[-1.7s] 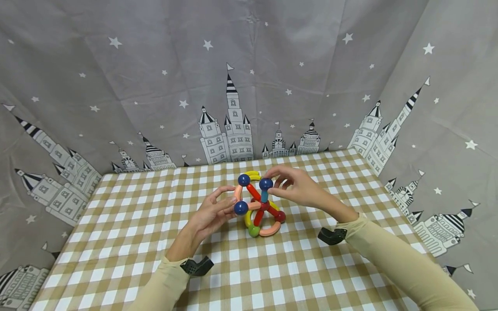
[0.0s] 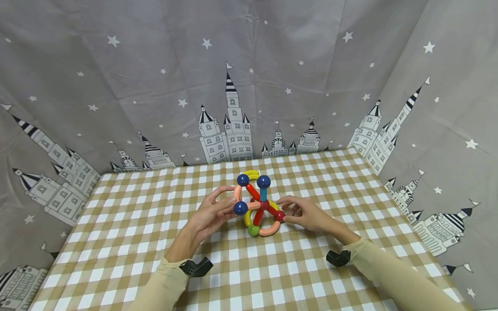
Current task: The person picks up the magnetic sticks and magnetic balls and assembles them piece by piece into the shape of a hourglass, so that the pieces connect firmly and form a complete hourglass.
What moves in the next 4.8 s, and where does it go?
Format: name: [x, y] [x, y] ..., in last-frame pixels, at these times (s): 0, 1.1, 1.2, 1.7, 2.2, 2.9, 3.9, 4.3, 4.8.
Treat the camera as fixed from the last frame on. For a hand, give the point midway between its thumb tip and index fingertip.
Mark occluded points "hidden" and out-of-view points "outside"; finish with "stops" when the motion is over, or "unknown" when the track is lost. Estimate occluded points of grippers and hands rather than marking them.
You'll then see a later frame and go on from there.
magnetic stick and ball assembly: [258, 206] [241, 204] [239, 203] [235, 202] stops
dark blue magnetic ball: [264, 181] [243, 178] [240, 178] [236, 176] stops
left hand: [227, 192] [208, 191] [206, 190] [201, 189] stops
right hand: [270, 210] [252, 212] [250, 210] [247, 209] [247, 202] [239, 179] [245, 182] [247, 182] [250, 181]

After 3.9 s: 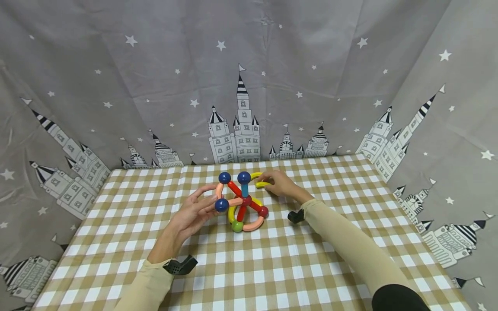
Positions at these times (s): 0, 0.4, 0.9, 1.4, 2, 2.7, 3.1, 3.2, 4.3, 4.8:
dark blue magnetic ball: [244, 178] [244, 178] [244, 178] [244, 178] [245, 178] [251, 179] stops
yellow curved magnetic stick: [264, 184] [266, 183] [269, 181] [268, 174] [246, 160] [247, 164] [247, 170] [247, 170] [243, 172] [243, 172]
right hand: [252, 184] [254, 183] [258, 182] [253, 173] [232, 156] [234, 162] [234, 166] [234, 167] [234, 165] [239, 166]

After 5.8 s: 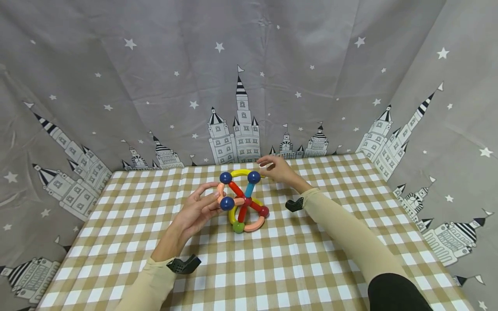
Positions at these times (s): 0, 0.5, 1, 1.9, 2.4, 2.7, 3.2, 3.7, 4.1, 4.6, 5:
yellow curved magnetic stick: [262, 175] [261, 174] [266, 176] [276, 180] [283, 183] [284, 183] [281, 187] [271, 190] [266, 189] [260, 191] [256, 194]
right hand: [249, 167] [245, 172] [247, 175] [265, 181] [271, 182] [272, 181] [268, 185] [258, 187] [254, 185] [249, 188] [246, 189]

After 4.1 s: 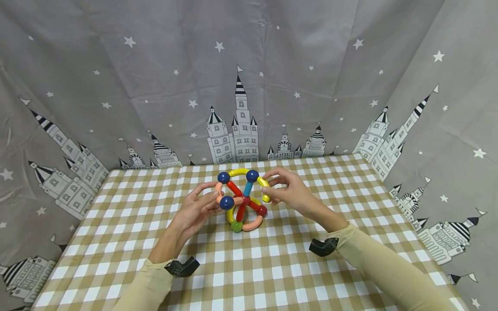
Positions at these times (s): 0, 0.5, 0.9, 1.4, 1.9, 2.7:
yellow curved magnetic stick: [265, 187] [259, 190] [256, 192] [255, 192] [255, 192] [259, 193]

